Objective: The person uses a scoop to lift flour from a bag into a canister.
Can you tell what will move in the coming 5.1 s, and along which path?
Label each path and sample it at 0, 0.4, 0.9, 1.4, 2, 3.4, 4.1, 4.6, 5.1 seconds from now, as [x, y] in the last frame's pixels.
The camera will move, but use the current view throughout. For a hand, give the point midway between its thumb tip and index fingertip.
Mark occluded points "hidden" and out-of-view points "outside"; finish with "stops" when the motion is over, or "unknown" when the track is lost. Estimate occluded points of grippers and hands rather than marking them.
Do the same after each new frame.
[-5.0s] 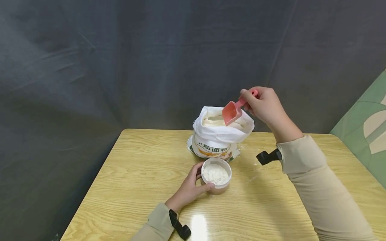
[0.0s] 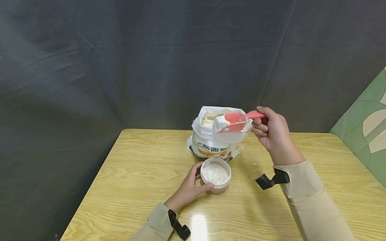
red plastic scoop: [241, 120] [242, 127] [244, 135] [243, 141] [241, 148] [230, 160] [224, 164] [225, 165] [229, 164]
right hand: [260, 110] [261, 118] [263, 127] [262, 134] [260, 140] [245, 148] [234, 155] [233, 156] [238, 156]

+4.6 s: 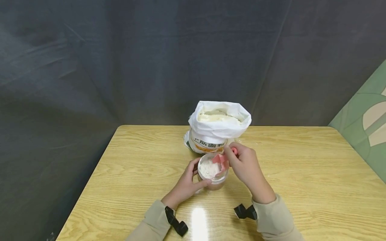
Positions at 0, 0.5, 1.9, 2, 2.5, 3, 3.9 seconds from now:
red plastic scoop: [223, 161] [226, 160] [232, 154] [232, 153] [234, 148] [242, 131] [227, 109]
right hand: [231, 152] [236, 152] [246, 143] [249, 142] [253, 138] [264, 121] [236, 100]

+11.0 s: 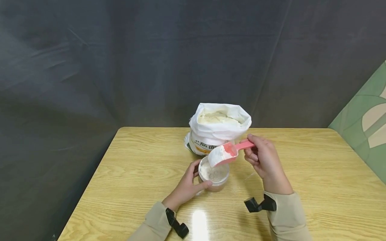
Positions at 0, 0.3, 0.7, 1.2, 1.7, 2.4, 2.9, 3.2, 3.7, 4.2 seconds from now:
red plastic scoop: [232, 151] [230, 155] [230, 158] [229, 162] [226, 163] [222, 162] [224, 160] [226, 160] [228, 159] [232, 157]
right hand: [250, 139] [246, 142] [243, 145] [240, 149] [235, 152] [225, 157] [228, 155] [233, 155] [237, 153] [241, 147]

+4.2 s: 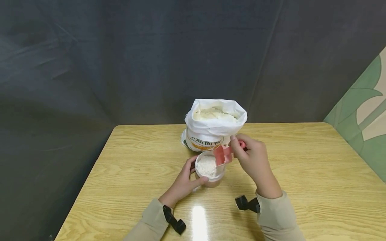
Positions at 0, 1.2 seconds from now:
right hand: [236, 143] [250, 131]

